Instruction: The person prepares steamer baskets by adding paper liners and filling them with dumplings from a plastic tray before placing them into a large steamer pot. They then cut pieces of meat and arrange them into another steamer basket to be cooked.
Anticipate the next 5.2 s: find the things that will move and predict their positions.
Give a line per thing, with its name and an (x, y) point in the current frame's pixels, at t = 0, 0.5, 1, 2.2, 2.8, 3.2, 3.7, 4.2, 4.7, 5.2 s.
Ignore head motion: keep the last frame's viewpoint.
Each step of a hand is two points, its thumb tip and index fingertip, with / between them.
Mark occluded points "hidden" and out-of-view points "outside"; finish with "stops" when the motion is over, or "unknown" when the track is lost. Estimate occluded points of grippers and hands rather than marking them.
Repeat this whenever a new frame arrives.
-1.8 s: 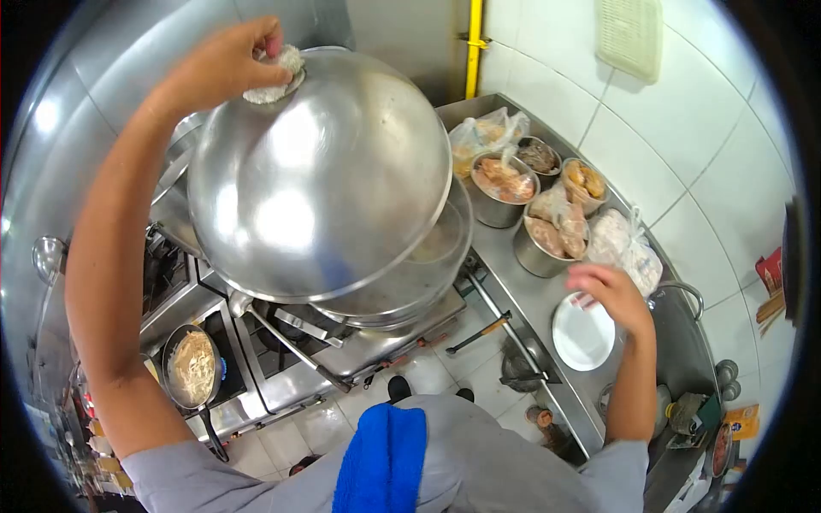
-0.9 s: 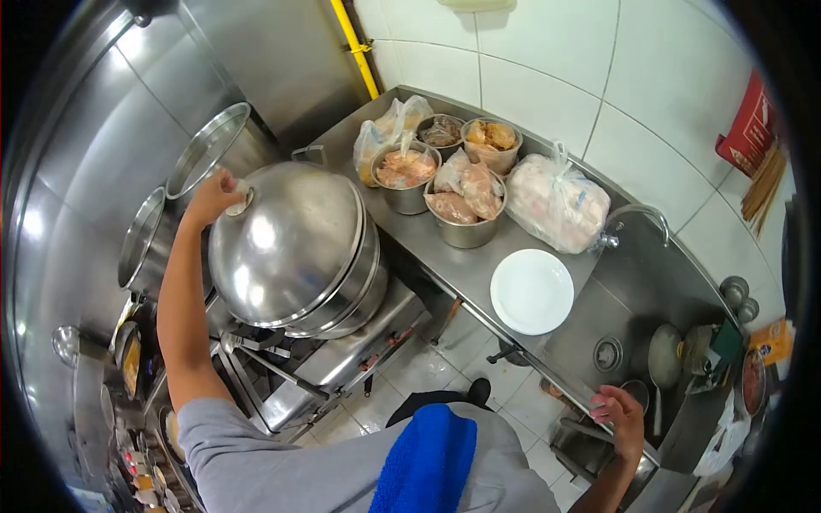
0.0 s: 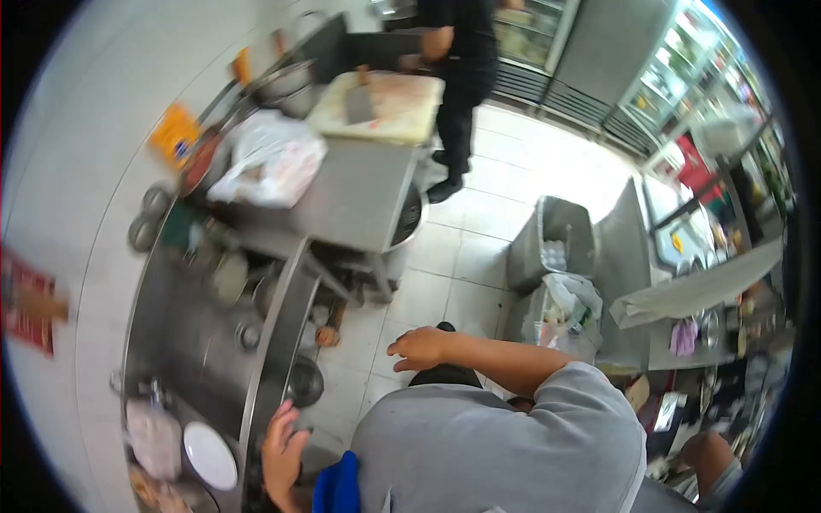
white plastic dumpling tray: hidden (693, 222) (693, 222) (693, 222) (691, 220) (695, 222) (684, 195) (626, 128) (570, 71) (530, 39)
white paper liners: hidden hidden (704, 165) (714, 211) (721, 173) (721, 167) (715, 142) (666, 86) (615, 37) (564, 2)
left hand: (304, 439)/(294, 420) (512, 220)/(507, 208) (561, 104)/(562, 101) (672, 157)/(673, 160) (692, 202)/(686, 207) (700, 206)/(695, 209) (696, 187)/(691, 190) (641, 133)/(637, 134) (573, 71)/(574, 76) (528, 38)/(528, 41)
right hand: (398, 371)/(393, 356) (564, 244)/(563, 239) (620, 158)/(620, 165) (705, 228)/(708, 234) (695, 200)/(699, 202) (693, 195)/(696, 200) (680, 165)/(683, 171) (640, 113)/(638, 115) (588, 67)/(585, 67) (546, 36)/(540, 30)

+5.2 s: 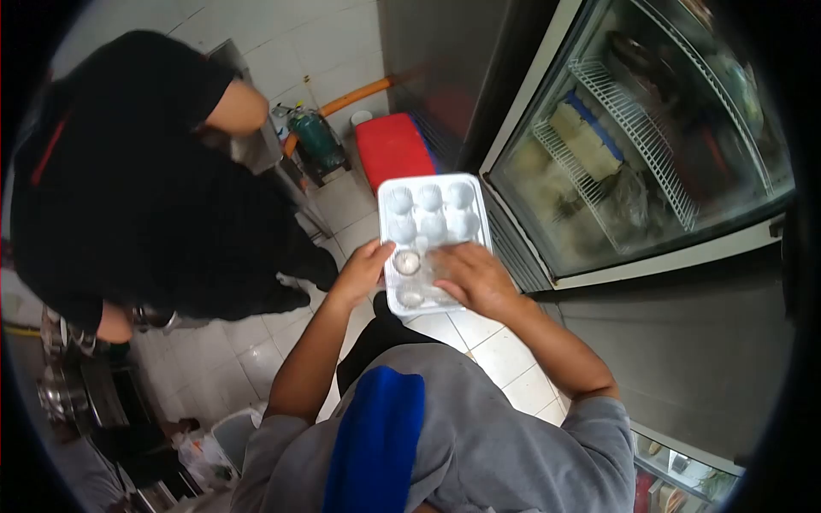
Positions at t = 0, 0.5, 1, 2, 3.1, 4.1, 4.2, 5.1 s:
white plastic dumpling tray: (434, 241) (501, 28) hidden hidden hidden hidden hidden hidden
white paper liners: (429, 309) (504, 69) hidden hidden hidden hidden hidden hidden
steel freezer door: (443, 71) (443, 71) outside outside outside hidden hidden hidden
left hand: (393, 243)/(403, 246) (448, 15)/(463, 28) outside outside outside (531, 432)/(537, 423) (522, 415)/(524, 413) (466, 509)/(470, 497)
right hand: (440, 286)/(439, 255) (537, 119)/(550, 69) unknown

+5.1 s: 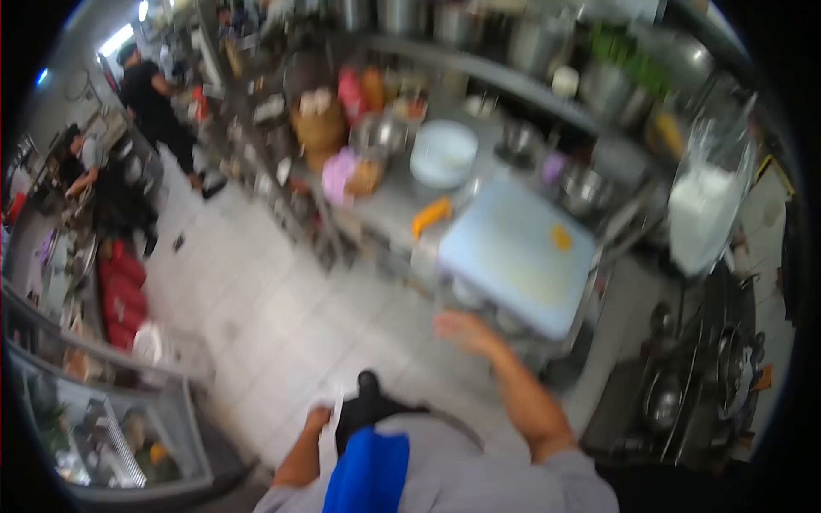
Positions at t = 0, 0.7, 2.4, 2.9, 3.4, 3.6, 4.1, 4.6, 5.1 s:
dark brown bamboo steamer basket: hidden hidden hidden (597, 70) (556, 249) (548, 257) stops
light bamboo steamer basket: hidden outside outside hidden hidden hidden (523, 111) (494, 230) (493, 228)
left hand: (331, 406)/(331, 415) (309, 235)/(310, 239) (303, 175)/(307, 174) (357, 20)/(370, 8) unknown

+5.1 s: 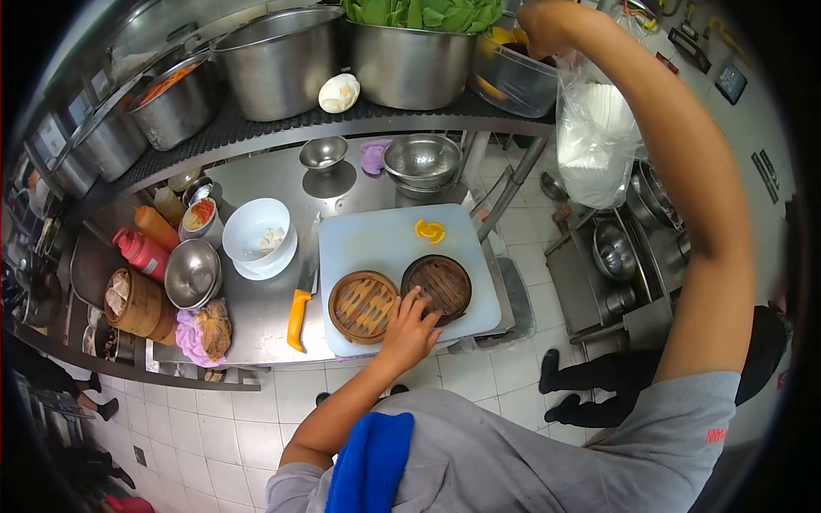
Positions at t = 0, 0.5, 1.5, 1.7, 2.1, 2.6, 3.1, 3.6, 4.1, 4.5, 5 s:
small white dish: hidden hidden hidden hidden hidden hidden hidden (297, 330) (300, 405) (439, 294) (439, 289)
left hand: (437, 332)/(439, 314) (408, 332)/(405, 317) (393, 339)/(371, 312) (388, 335)/(375, 316) (327, 443)/(322, 434) (283, 463)/(280, 460) (275, 334)/(274, 331) (265, 334)/(261, 331) (271, 408)/(266, 408) (387, 307)/(379, 298) (214, 319)/(203, 311)
right hand: (535, 52)/(547, 49) (540, 47)/(551, 45) (387, 276)/(389, 256) (368, 295)/(372, 275) (317, 418)/(318, 414) (294, 328)/(299, 331) (295, 319)/(299, 318) (294, 319)/(296, 316) (306, 362)/(310, 359) (385, 431)/(386, 432) (374, 398)/(371, 393)

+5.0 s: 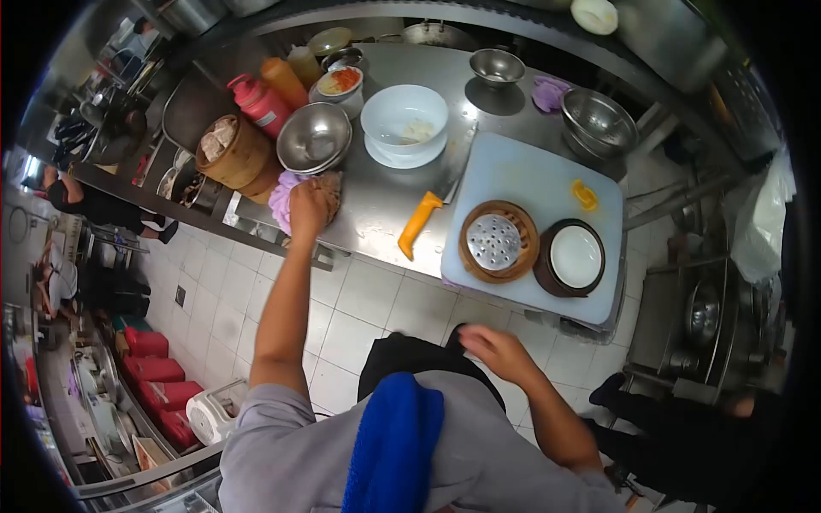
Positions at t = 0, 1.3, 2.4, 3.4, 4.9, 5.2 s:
orange-handled knife: (437, 195) (620, 316) (592, 343) (605, 281) stops
plastic-wrapped meat: (323, 198) (448, 200) (592, 263) (589, 262) (571, 248) (574, 249)
left hand: (324, 191)/(315, 179) (448, 201)/(451, 185) (598, 249)/(602, 241) (595, 253)/(590, 244) (547, 253)/(552, 244) (561, 238)/(562, 235)
right hand: (469, 343)/(467, 335) (601, 355)/(603, 348) (598, 384)/(611, 354) (596, 238)/(595, 236) (595, 243)/(594, 239) (601, 248)/(600, 244)

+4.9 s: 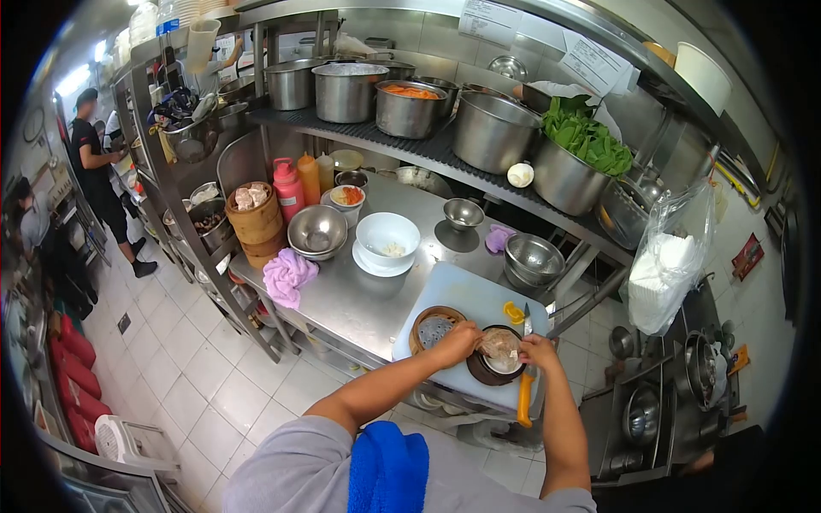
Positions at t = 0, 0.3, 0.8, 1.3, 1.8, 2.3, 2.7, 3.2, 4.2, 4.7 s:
clear plastic wrapper: hidden hidden (529, 332) (558, 326) hidden hidden hidden hidden hidden hidden
left hand: (478, 341)/(483, 336) (490, 331)/(490, 330) (524, 307)/(526, 308) (518, 328)/(523, 315) (495, 358)/(499, 338) (488, 359)/(496, 341) (495, 357)/(497, 340) (493, 363)/(498, 339) (503, 365)/(506, 341) (510, 344)/(507, 328)
right hand: (520, 343)/(519, 342) (523, 344)/(523, 341) (546, 334)/(542, 334) (571, 341)/(566, 338) (557, 375)/(566, 364) (508, 361)/(510, 339) (507, 361)/(510, 340) (507, 361)/(512, 340) (516, 362)/(517, 344) (523, 348)/(535, 336)

